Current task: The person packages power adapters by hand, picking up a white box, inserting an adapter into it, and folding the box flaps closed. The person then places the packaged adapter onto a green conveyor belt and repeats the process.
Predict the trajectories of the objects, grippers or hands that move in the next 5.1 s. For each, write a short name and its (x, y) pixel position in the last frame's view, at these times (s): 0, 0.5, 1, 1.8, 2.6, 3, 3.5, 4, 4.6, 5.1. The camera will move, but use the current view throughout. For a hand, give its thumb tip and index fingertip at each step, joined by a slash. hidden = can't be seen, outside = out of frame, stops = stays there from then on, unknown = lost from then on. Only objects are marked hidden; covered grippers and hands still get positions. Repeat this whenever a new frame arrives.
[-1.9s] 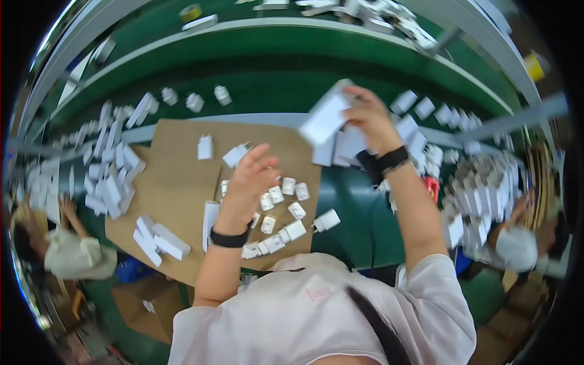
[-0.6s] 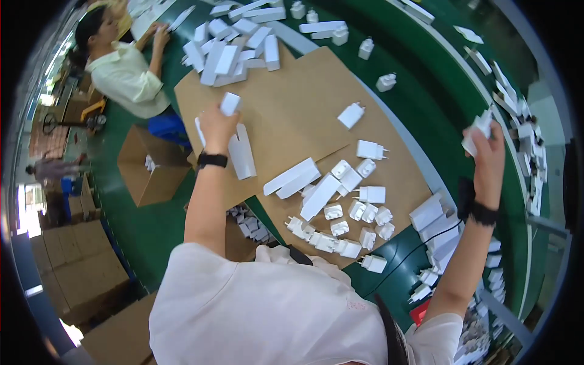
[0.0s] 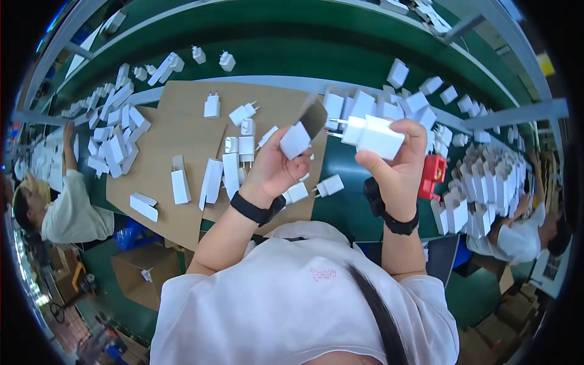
white cardboard box: (299, 135) (299, 208) (272, 262) (345, 56) (368, 62) stops
white power adapter: (372, 136) (351, 171) (312, 148) hidden hidden hidden hidden hidden hidden hidden
white cardboard box: (180, 182) (180, 182) (180, 182) (180, 182) (180, 140) (261, 100) (275, 103) (281, 88) (358, 59) (358, 59)
white power adapter: (226, 61) (226, 61) (226, 61) (226, 61) (260, 45) (258, 65) (277, 76) hidden hidden hidden
white cardboard box: (211, 181) (211, 181) (211, 181) (211, 181) (211, 181) (211, 181) (211, 181) (211, 181) (214, 170) (209, 138)
white power adapter: (247, 127) (247, 127) (247, 127) (247, 127) (247, 127) (247, 127) (247, 127) (247, 127) (247, 127) (270, 92)
left hand: (282, 124)/(302, 133) (271, 158)/(293, 168) (314, 212)/(297, 185) (183, 182)/(169, 176) (195, 150)/(176, 144) (268, 112)/(241, 94) (273, 119)/(250, 94) (272, 117)/(250, 94) (221, 179)/(212, 159) (200, 163)/(192, 144)
right hand: (361, 155)/(390, 121) (350, 188)/(367, 156) (326, 155)/(320, 134) (356, 51)/(360, 43) (266, 47)/(267, 41) (273, 74)/(278, 51) (285, 95)/(290, 66) (283, 78)/(283, 52) (270, 112)/(253, 98) (279, 94)/(276, 79)

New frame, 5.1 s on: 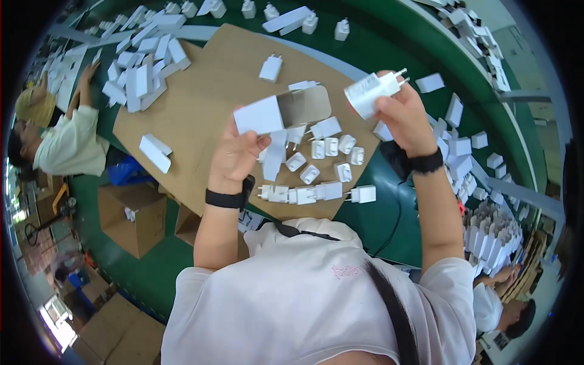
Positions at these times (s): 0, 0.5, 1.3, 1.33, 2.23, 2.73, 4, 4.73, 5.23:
white cardboard box: (278, 111) (347, 145) (419, 75) (422, 76) (432, 93) stops
white power adapter: (372, 93) (391, 160) hidden hidden hidden hidden hidden hidden hidden
white cardboard box: (274, 155) (274, 155) (274, 155) (274, 155) (278, 152) (327, 141) (386, 163) (504, 114) (504, 114)
white power adapter: (329, 191) (329, 191) (329, 191) (329, 191) (326, 189) (408, 210) hidden hidden hidden
white cardboard box: (155, 152) (155, 152) (155, 152) (155, 152) (155, 152) (155, 152) (155, 152) (154, 138) (329, 67)
white power adapter: (341, 30) (341, 30) (341, 30) (341, 30) (341, 30) (341, 30) (341, 30) (341, 30) (419, 63)
left hand: (252, 133)/(244, 107) (328, 153)/(306, 122) (322, 214)/(328, 203) (323, 213)/(328, 203) (287, 139)/(273, 121) (288, 160)/(304, 132) (342, 133)/(365, 164) (163, 131)/(150, 130) (301, 67)/(316, 67)
right hand: (379, 100)/(372, 78) (384, 163)/(396, 152) (426, 67)/(431, 63) (427, 68)/(435, 62) (336, 200)/(337, 180) (402, 232)/(420, 183) (402, 188)/(425, 150) (417, 73)/(425, 58) (423, 70)/(420, 55)

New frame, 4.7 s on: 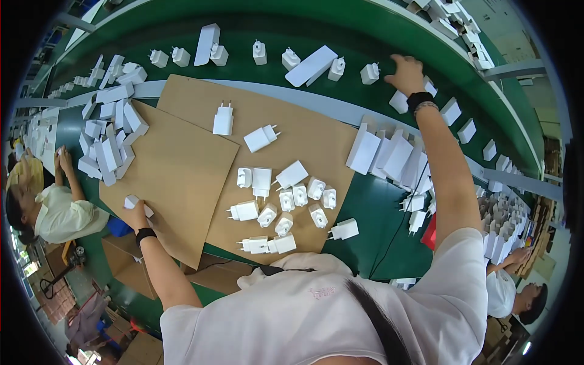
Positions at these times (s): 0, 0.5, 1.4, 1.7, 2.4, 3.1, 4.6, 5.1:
white cardboard box: (135, 204) (270, 128) (368, 151) (380, 133) (444, 101) (444, 101) (444, 101) hidden
white power adapter: (370, 73) (388, 85) (426, 169) hidden hidden hidden hidden hidden
white cardboard box: (310, 66) (310, 66) (310, 66) (310, 66) (369, 73) (377, 138) (382, 166) (428, 114)
white power adapter: (337, 68) (337, 68) (337, 68) (337, 68) (337, 68) (417, 138) (414, 156) hidden
left hand: (142, 194)/(131, 194) (241, 131)/(260, 121) (342, 139)/(360, 140) (346, 125)/(365, 124) (347, 88)/(353, 81) (375, 78)/(373, 75) (385, 182)/(386, 145) (328, 99)/(350, 69)
right hand: (392, 77)/(399, 57) (392, 97)/(387, 72) (412, 198)/(436, 179) (434, 211)/(442, 143) (424, 82)/(428, 64) (430, 147)/(414, 117) (426, 184)/(436, 171) (435, 113)/(449, 77)

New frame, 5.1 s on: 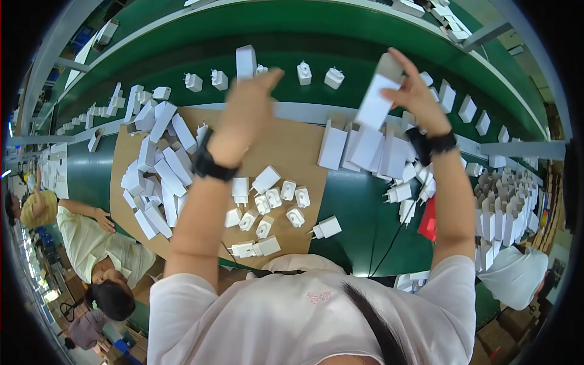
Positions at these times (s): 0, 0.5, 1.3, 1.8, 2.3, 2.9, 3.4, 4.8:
white cardboard box: (379, 94) (443, 98) stops
white cardboard box: (245, 62) (253, 66) (308, 177) (343, 160) (392, 77) (416, 74) stops
white power adapter: (334, 78) (334, 78) (378, 110) (351, 130) hidden hidden hidden hidden
white power adapter: (304, 73) (304, 73) (304, 73) (304, 73) (304, 73) (345, 74) (254, 237) (326, 242)
white cardboard box: hidden hidden hidden hidden hidden (179, 117) (300, 137) (315, 156)
left hand: (273, 105)/(283, 74) (240, 73)/(262, 62) (330, 153)/(331, 127) (347, 147)/(338, 108) (207, 141)/(199, 120) (191, 127)/(174, 128) (303, 159)/(288, 136) (323, 183)/(307, 157)
right hand: (384, 90)/(393, 51) (354, 92)/(351, 67) (392, 108)/(378, 85) (363, 145)/(374, 110) (400, 71)/(406, 55) (356, 91)/(354, 65) (364, 144)/(379, 91) (355, 200)/(356, 184)

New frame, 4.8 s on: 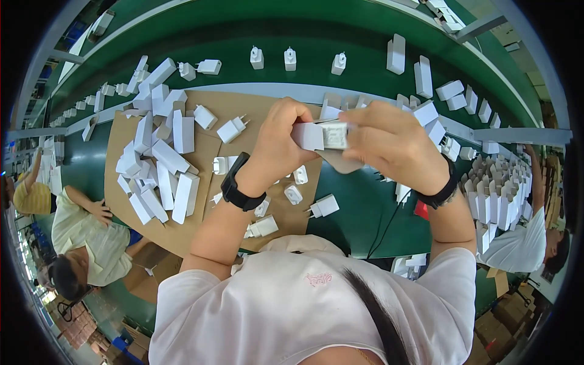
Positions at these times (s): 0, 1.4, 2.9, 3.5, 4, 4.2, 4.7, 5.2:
white cardboard box: (312, 137) (409, 66) stops
white power adapter: (339, 63) (359, 66) hidden hidden hidden hidden hidden hidden
white cardboard box: hidden (186, 119) (340, 102) (404, 75) stops
white power adapter: (290, 59) (290, 59) (290, 59) (290, 59) (379, 52) (363, 107) (351, 133) (339, 97)
white cardboard box: (159, 75) (159, 75) (159, 75) (206, 62) (248, 83) (264, 108) (294, 135) (296, 117)
left hand: (322, 148)/(307, 119) (196, 133)/(172, 115) (331, 125)/(312, 83) (203, 67)/(207, 54) (245, 120)/(217, 90) (264, 138)/(232, 109) (286, 151)/(266, 129) (299, 146)/(272, 114)
right hand: (353, 153)/(353, 134) (358, 74)/(356, 54) (340, 120)/(351, 60) (360, 75)/(354, 48) (365, 63)/(362, 44) (355, 133)/(353, 81) (352, 124)/(358, 119) (366, 129)/(365, 118)

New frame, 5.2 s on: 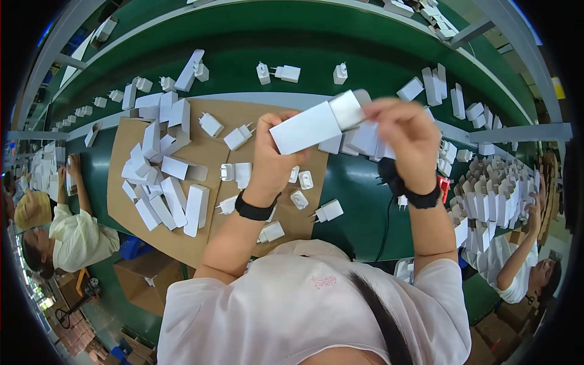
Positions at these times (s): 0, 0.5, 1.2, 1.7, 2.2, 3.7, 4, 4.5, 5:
white cardboard box: (308, 128) (339, 110) (415, 91) (415, 91) (415, 91) (415, 91) (415, 91) hidden hidden
white power adapter: (340, 73) (340, 73) (358, 73) (386, 166) (373, 236) (374, 218) hidden hidden hidden
white cardboard box: (180, 114) (180, 114) (180, 106) (231, 153) (336, 260) (340, 237) (337, 200) (400, 89) hidden
left hand: (307, 154)/(282, 124) (317, 155)/(293, 118) (183, 123)/(171, 115) (217, 154)/(218, 141) (313, 227)/(308, 208) (312, 215)/(317, 199) (314, 195)/(311, 170) (224, 144)/(213, 127) (184, 142)/(178, 129)
right hand: (373, 139)/(372, 128) (362, 107)/(368, 68) (353, 84)/(358, 70) (390, 168)/(395, 146) (390, 229)/(373, 214) (376, 211)/(387, 200) (361, 196)/(364, 179) (403, 84)/(410, 77) (373, 85)/(373, 78)

